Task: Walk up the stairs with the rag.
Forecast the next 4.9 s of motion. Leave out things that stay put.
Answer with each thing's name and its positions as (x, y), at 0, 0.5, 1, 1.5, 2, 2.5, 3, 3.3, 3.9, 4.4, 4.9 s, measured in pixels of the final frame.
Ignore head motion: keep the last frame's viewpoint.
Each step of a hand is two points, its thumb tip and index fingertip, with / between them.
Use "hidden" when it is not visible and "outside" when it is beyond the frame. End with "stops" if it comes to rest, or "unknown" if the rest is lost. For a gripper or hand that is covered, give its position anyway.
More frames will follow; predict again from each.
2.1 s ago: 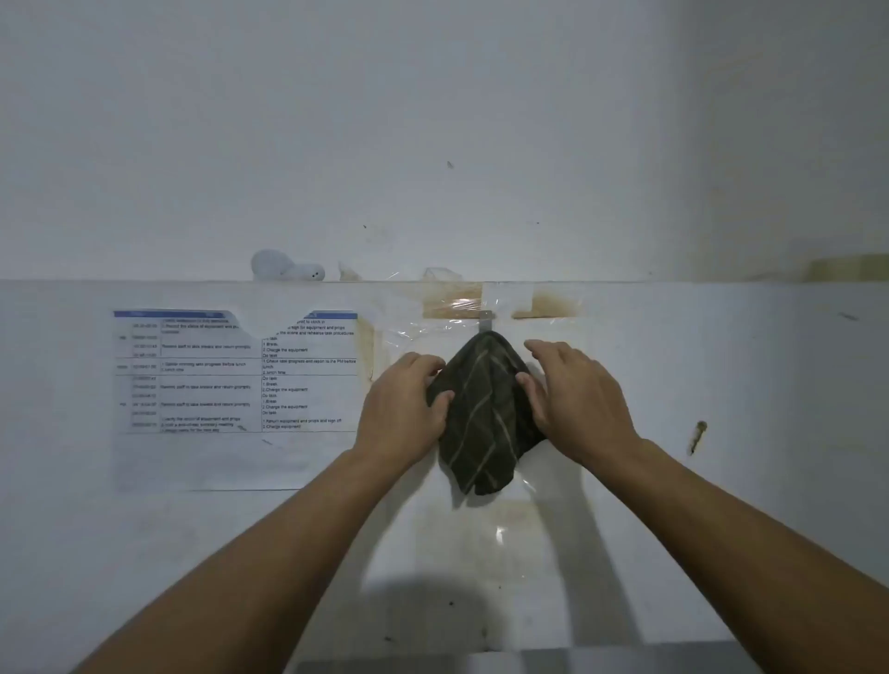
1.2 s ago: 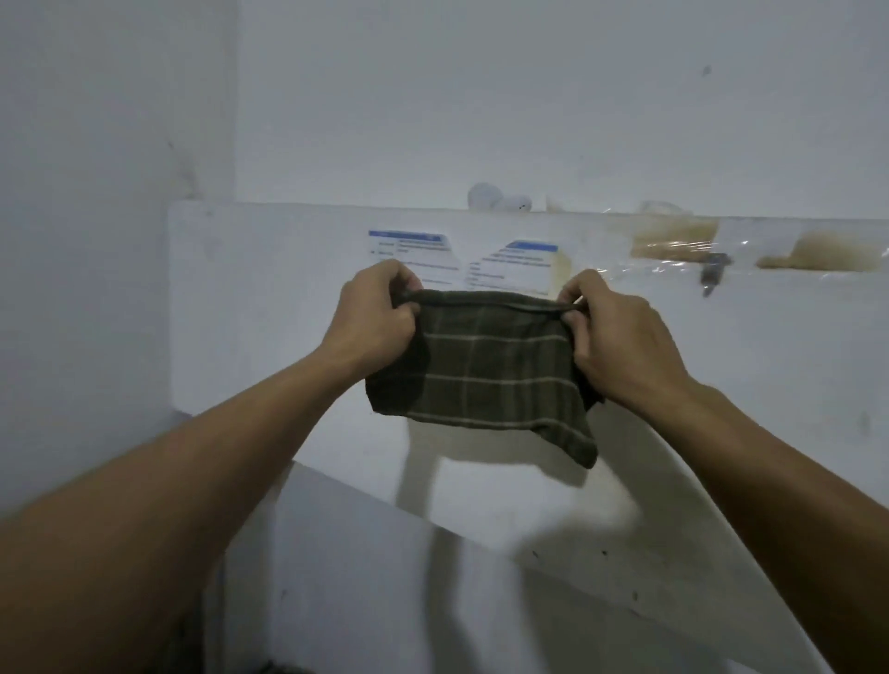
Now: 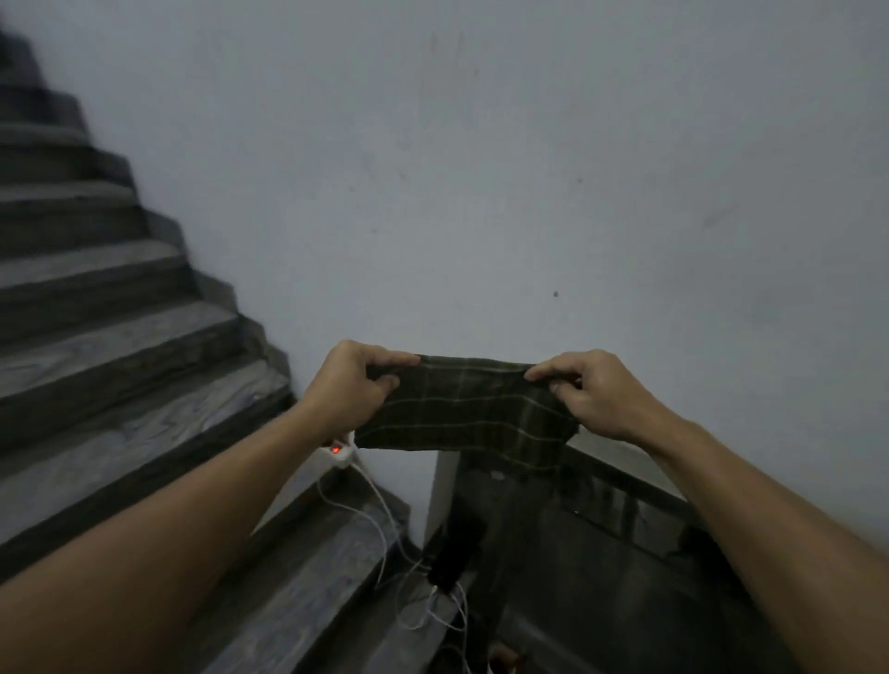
green plaid rag: (468, 407) (240, 409) outside outside outside outside outside outside outside outside hidden
left hand: (394, 380)/(416, 361) (150, 422)/(154, 371) outside outside outside outside outside outside outside unknown
right hand: (552, 386)/(526, 378) (311, 372)/(287, 349) outside outside outside outside outside outside outside outside unknown

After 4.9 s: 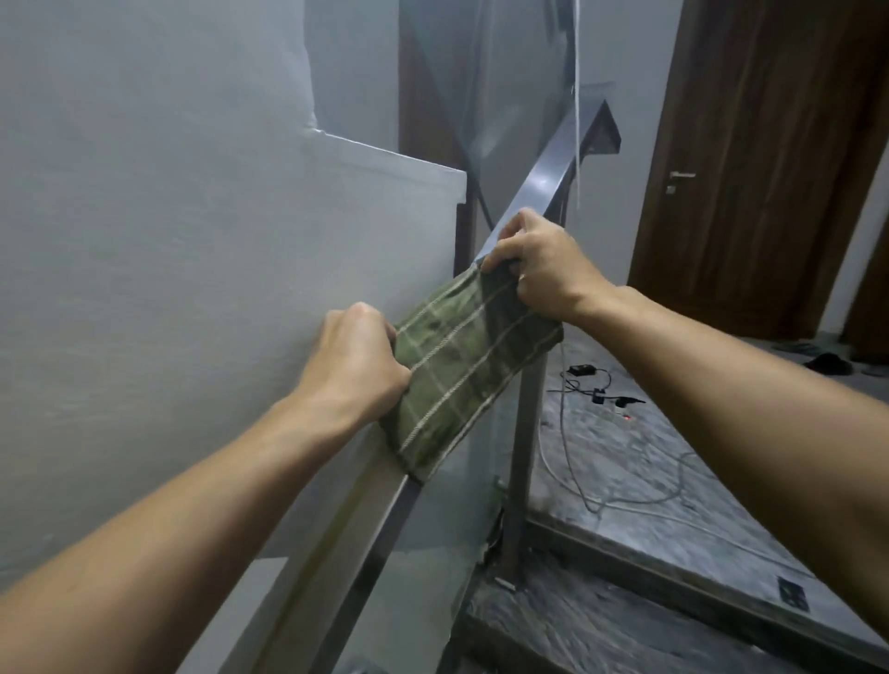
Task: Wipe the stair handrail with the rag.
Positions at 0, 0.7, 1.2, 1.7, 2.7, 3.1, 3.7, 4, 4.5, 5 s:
green plaid rag: (465, 361) (457, 358) (446, 363) (417, 420) outside outside outside outside hidden hidden
left hand: (393, 368)/(378, 374) (463, 402)/(416, 341) (454, 408)/(405, 351) (424, 478)/(365, 412) outside outside outside unknown
right hand: (520, 275)/(487, 270) (500, 341)/(480, 279) (480, 346)/(457, 283) (452, 404)/(424, 329) (321, 669)/(277, 554) outside outside outside unknown

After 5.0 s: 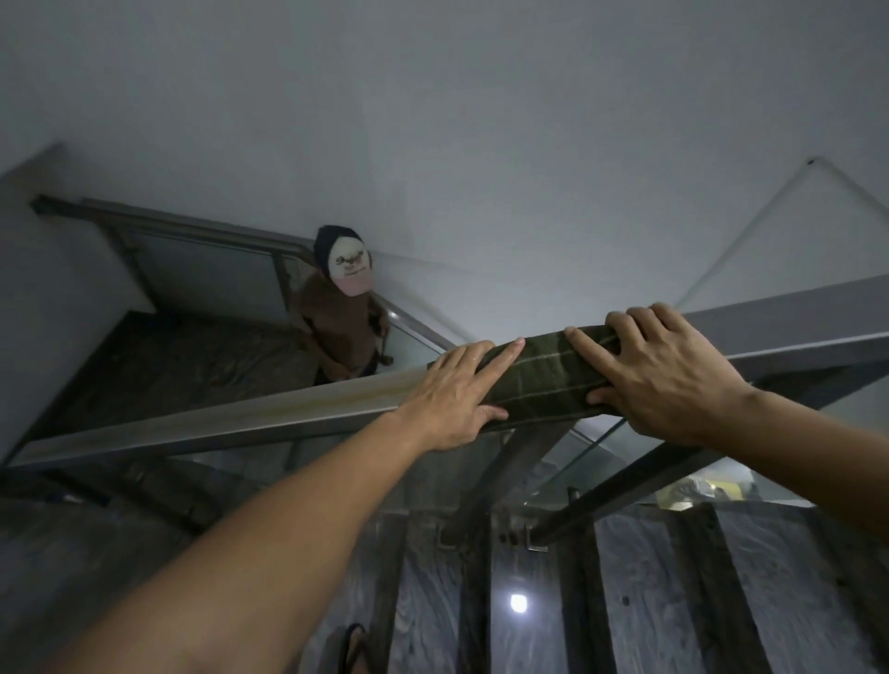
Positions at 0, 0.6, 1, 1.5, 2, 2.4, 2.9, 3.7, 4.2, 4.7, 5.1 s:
green plaid rag: (545, 377) (426, 398) (374, 407) (268, 425) (193, 433) (163, 438) (115, 446) (53, 457) (40, 459) (33, 454) (21, 454)
left hand: (508, 407)/(516, 333) (404, 420)/(408, 355) (357, 426)/(361, 366) (260, 440)/(260, 386) (181, 451)/(185, 401) (154, 456)/(162, 405) (107, 462)/(113, 415) (51, 472)/(52, 429) (39, 472)/(35, 432) (10, 474)/(23, 436) outside/(23, 433)
right hand: (586, 385)/(582, 320) (445, 407)/(451, 343) (388, 417)/(398, 355) (268, 436)/(277, 382) (193, 444)/(201, 399) (161, 449)/(173, 406) (106, 456)/(123, 417) (41, 466)/(59, 429) (41, 469)/(57, 435) (46, 470)/(55, 434) (29, 470)/(35, 434)

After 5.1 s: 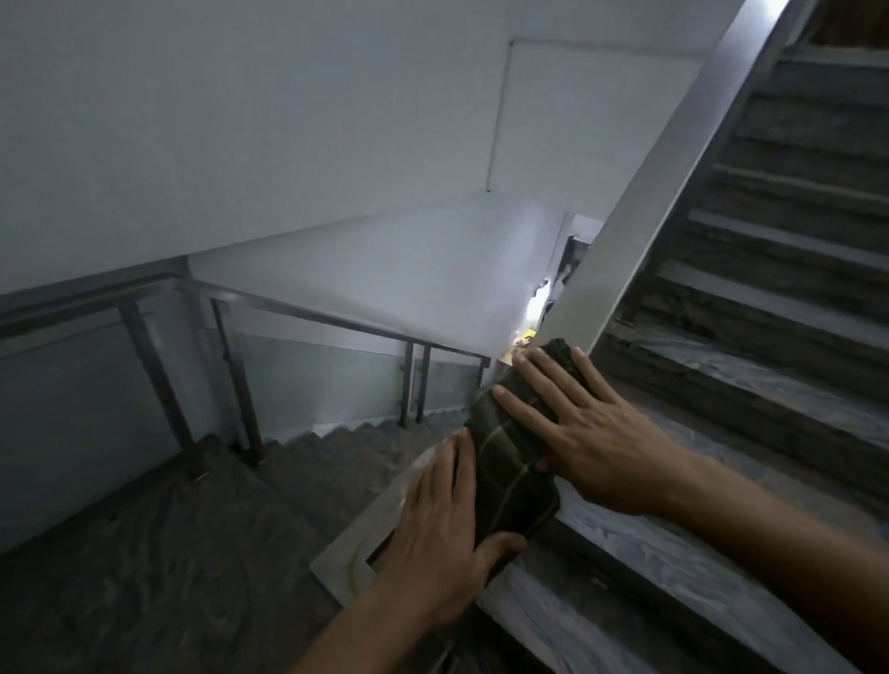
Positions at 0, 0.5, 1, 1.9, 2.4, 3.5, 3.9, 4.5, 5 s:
green plaid rag: (503, 452) (490, 471) (483, 479) (455, 508) (446, 521) (410, 622) (395, 629) (363, 604) (357, 596)
left hand: (529, 526)/(461, 426) (481, 541)/(467, 429) (472, 534)/(470, 437) (438, 564)/(451, 468) (427, 569)/(435, 480) (379, 620)/(424, 573) (369, 638)/(408, 582) (351, 586)/(381, 542) (337, 574)/(352, 553)
right hand: (531, 465)/(495, 386) (531, 492)/(494, 402) (504, 497)/(501, 412) (436, 515)/(491, 460) (447, 541)/(463, 488) (403, 660)/(440, 606) (377, 660)/(438, 629) (352, 644)/(413, 617) (370, 660)/(401, 624)

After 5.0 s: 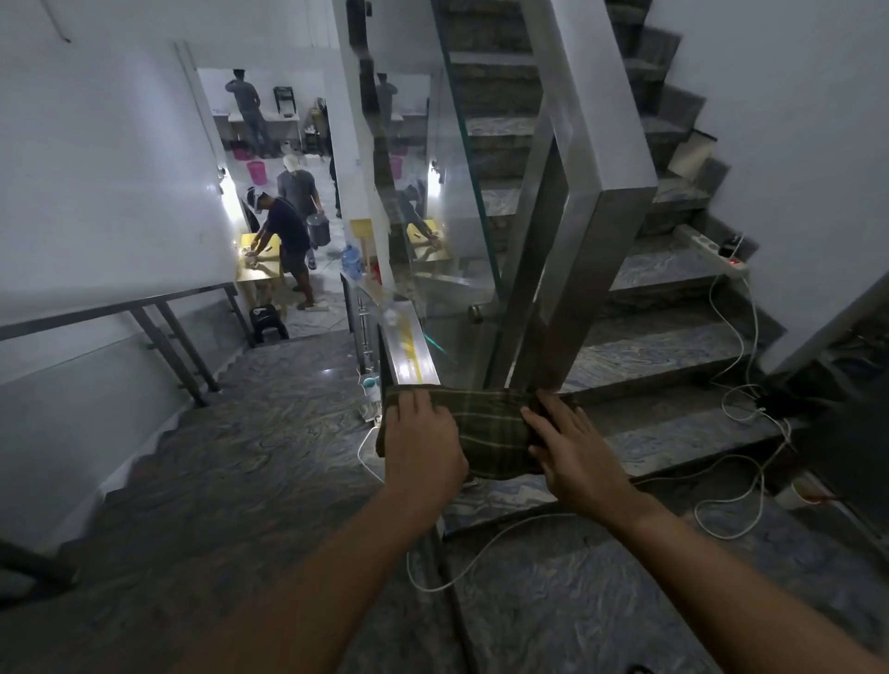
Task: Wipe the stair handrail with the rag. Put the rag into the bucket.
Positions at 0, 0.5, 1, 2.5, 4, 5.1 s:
green plaid rag: (481, 431) (452, 422) (422, 407) (398, 349) (475, 545) (844, 502)
left hand: (458, 430)/(441, 412) (436, 409)/(416, 373) (421, 382)/(420, 348) (397, 314)/(388, 305) (464, 526)/(444, 520) (796, 455)/(815, 447)
right hand: (534, 451)/(526, 410) (488, 457)/(485, 418) (433, 466)/(441, 417) (393, 378)/(406, 341) (534, 544)/(497, 529) outside

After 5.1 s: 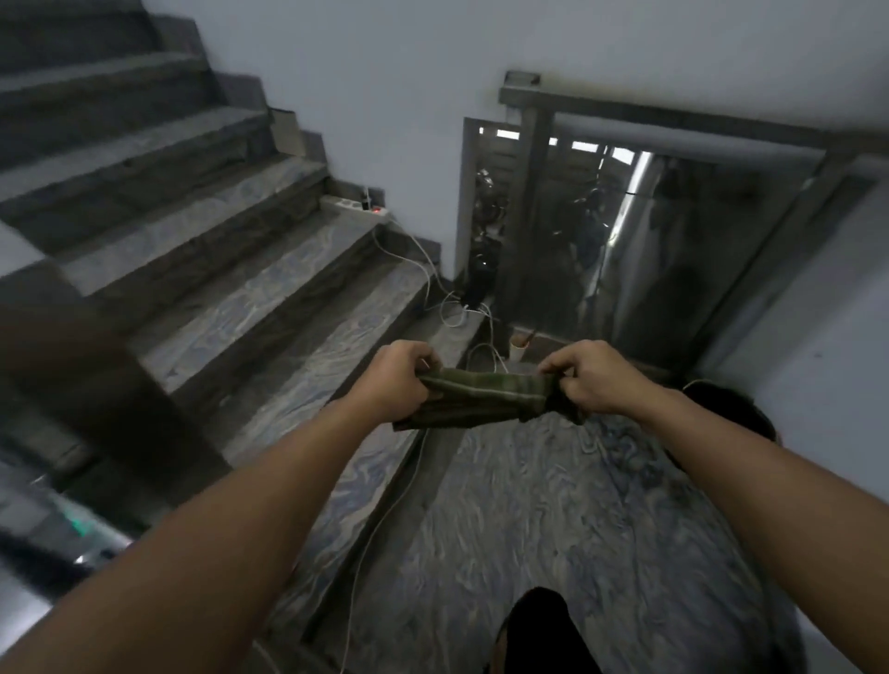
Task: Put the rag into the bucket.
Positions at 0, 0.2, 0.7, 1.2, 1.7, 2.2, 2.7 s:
green plaid rag: (483, 397) (512, 339) (586, 213) (630, 203) (693, 262) (714, 351) (727, 393)
left hand: (439, 386)/(445, 371) (472, 329)/(478, 313) (550, 201)/(557, 199) (595, 189)/(604, 188) (664, 242)/(672, 246) (692, 330)/(694, 333) (710, 372)/(714, 375)
right hand: (566, 382)/(530, 381) (583, 336)/(560, 330) (620, 221)/(624, 214) (666, 212)/(670, 214) (725, 277)/(724, 277) (740, 365)/(738, 369) (753, 411)/(749, 416)

